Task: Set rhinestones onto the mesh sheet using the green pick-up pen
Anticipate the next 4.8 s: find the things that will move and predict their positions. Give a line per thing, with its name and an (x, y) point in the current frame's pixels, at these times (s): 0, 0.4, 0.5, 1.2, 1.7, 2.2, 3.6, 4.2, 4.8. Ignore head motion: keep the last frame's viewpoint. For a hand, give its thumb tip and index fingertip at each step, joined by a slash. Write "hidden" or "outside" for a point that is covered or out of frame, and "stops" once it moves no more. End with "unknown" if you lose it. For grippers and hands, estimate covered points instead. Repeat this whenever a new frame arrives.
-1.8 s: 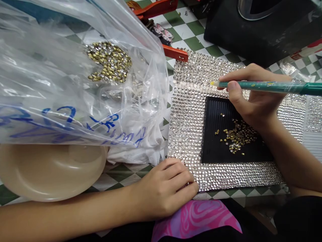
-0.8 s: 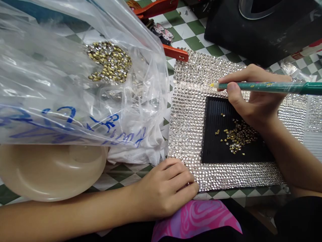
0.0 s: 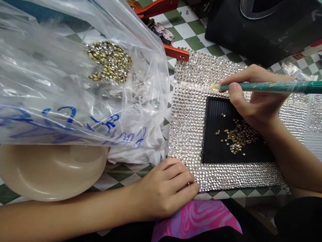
green pick-up pen with yellow tip: (268, 87) (268, 87) (267, 87) (267, 88) (281, 115) (296, 145) (318, 141) (303, 138) (267, 87)

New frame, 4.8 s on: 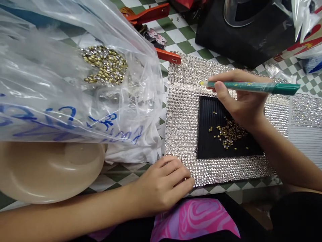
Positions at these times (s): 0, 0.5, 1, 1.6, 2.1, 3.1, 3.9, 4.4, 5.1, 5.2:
green pick-up pen with yellow tip: (249, 86) (257, 90) (274, 144) (281, 121) (255, 87) (280, 128) (273, 132) (272, 131) (261, 84) (263, 83)
right hand: (215, 90)/(210, 83) (221, 91)/(216, 84) (249, 133)/(250, 123) (259, 113)/(255, 107) (221, 89)/(217, 82) (252, 120)/(247, 114) (246, 125)/(243, 117) (246, 124)/(241, 117) (227, 86)/(223, 83) (228, 85)/(223, 82)

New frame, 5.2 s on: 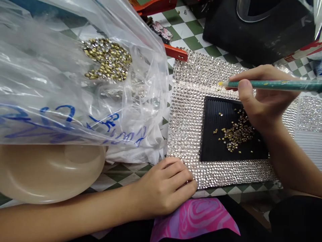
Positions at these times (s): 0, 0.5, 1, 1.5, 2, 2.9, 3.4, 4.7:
green pick-up pen with yellow tip: (277, 85) (275, 91) (272, 95) (275, 95) (277, 95) (298, 112) (276, 129) (282, 93)
right hand: (237, 86)/(232, 82) (236, 89)/(230, 87) (233, 94)/(227, 89) (237, 93)/(233, 90) (238, 93)/(234, 93) (263, 106)/(258, 97) (242, 122)/(237, 114) (251, 92)/(243, 88)

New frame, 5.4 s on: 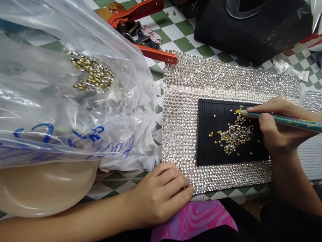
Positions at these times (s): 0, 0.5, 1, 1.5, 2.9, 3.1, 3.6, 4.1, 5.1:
green pick-up pen with yellow tip: (288, 121) (290, 120) (295, 111) (272, 95) (297, 112) (283, 101) (274, 98) (297, 126) (303, 115)
right hand: (258, 115)/(251, 111) (263, 114)/(254, 112) (269, 104)/(261, 99) (239, 98)/(232, 92) (271, 106)/(265, 100) (250, 98)/(243, 93) (238, 98)/(232, 92) (273, 116)/(269, 108) (276, 108)/(271, 102)

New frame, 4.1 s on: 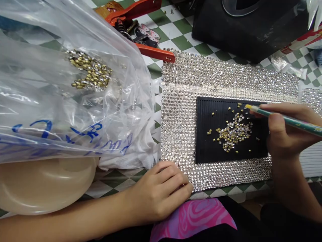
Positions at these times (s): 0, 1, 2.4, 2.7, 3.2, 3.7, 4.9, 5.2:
green pick-up pen with yellow tip: (294, 122) (300, 111) (279, 96) (281, 125) (280, 134) (281, 132) (287, 113) (266, 81)
right hand: (271, 113)/(267, 105) (274, 104)/(268, 98) (242, 96)/(234, 89) (248, 119)/(240, 112) (249, 126)/(243, 119) (250, 124)/(243, 119) (256, 107)/(248, 104) (228, 85)/(220, 81)

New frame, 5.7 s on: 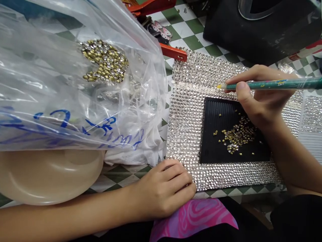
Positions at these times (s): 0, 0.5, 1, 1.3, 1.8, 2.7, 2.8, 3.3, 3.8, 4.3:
green pick-up pen with yellow tip: (274, 85) (286, 125) (275, 143) (274, 143) (273, 143) (278, 91) (289, 93) (296, 126) (294, 127) (292, 127)
right hand: (234, 87)/(229, 84) (250, 118)/(243, 117) (243, 138)/(235, 131) (242, 138)/(235, 129) (242, 138)/(234, 133) (240, 90)/(234, 85) (251, 90)/(243, 84) (261, 118)/(257, 111) (263, 118)/(257, 113) (260, 119)/(255, 112)

